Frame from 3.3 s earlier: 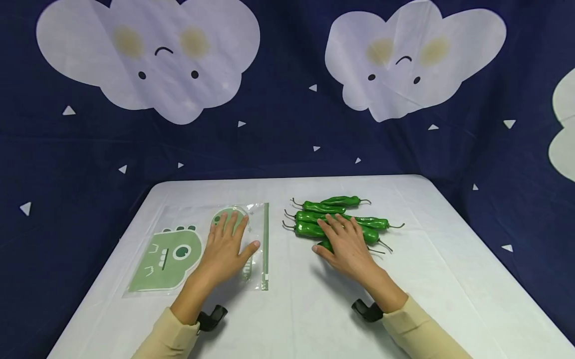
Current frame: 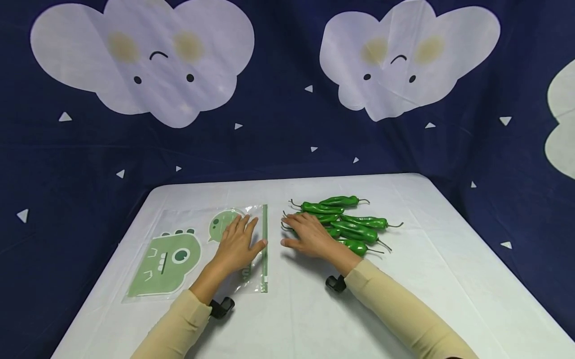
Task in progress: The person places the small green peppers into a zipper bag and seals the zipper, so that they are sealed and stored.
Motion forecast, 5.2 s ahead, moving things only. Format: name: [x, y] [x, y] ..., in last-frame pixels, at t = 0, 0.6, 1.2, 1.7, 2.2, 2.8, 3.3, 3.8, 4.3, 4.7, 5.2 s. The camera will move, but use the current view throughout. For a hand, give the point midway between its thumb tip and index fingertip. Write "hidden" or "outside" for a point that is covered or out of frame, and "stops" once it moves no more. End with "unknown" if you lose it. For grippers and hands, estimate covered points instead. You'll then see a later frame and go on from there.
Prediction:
right hand: [282, 230] [276, 233] [275, 236] stops

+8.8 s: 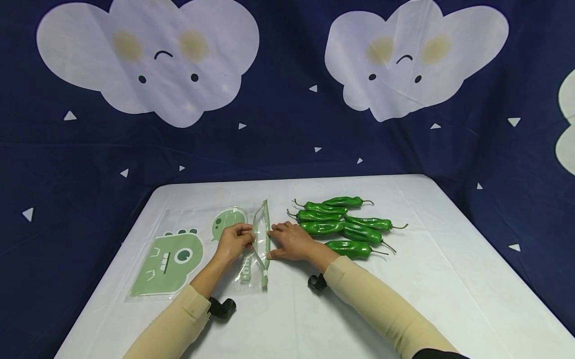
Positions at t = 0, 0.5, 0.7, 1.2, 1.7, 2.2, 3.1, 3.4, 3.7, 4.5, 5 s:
left hand: [254, 233] [254, 231] [254, 231] [253, 229] [249, 228] [247, 228] [243, 225] stops

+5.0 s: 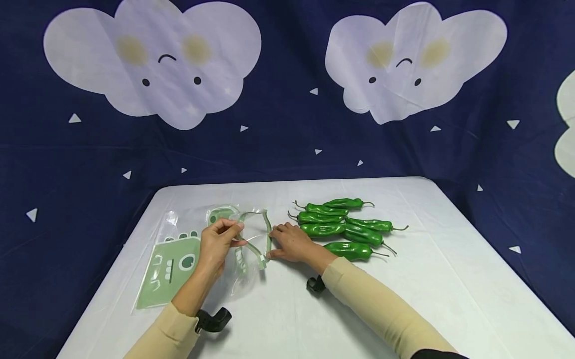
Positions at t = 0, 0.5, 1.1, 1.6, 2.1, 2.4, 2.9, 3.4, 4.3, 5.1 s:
right hand: [268, 246] [268, 245] [269, 245] [268, 242] [273, 239] [277, 237] [288, 234] [307, 237] [342, 241] [358, 248]

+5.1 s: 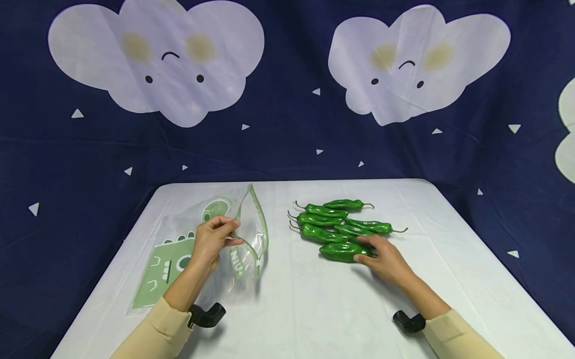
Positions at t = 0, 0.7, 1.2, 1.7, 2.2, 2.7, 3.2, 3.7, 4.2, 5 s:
small green pepper: [345, 251] [345, 252] [345, 253] [346, 253] [341, 248] [330, 239] [315, 232] [303, 231] [294, 233] [284, 230]
right hand: [357, 248] [362, 251] [363, 253] [363, 253] [359, 249] [348, 240] [333, 232] [321, 230] [310, 228] [299, 223]

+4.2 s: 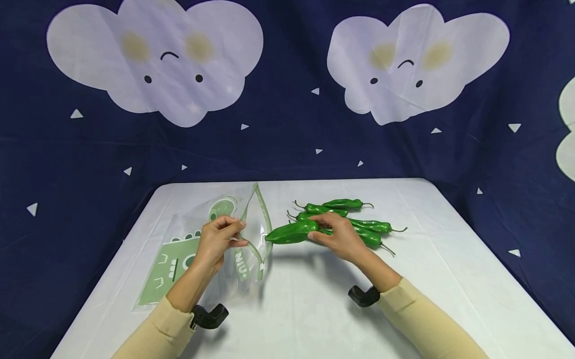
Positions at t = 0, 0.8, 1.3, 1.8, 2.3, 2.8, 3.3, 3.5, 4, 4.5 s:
small green pepper: [293, 232] [282, 229] [279, 229] [276, 228] [271, 230] [267, 230] [262, 231] [261, 232] [257, 234] [249, 242]
right hand: [309, 227] [298, 223] [294, 222] [291, 222] [285, 224] [278, 224] [272, 226] [270, 226] [266, 227] [263, 229]

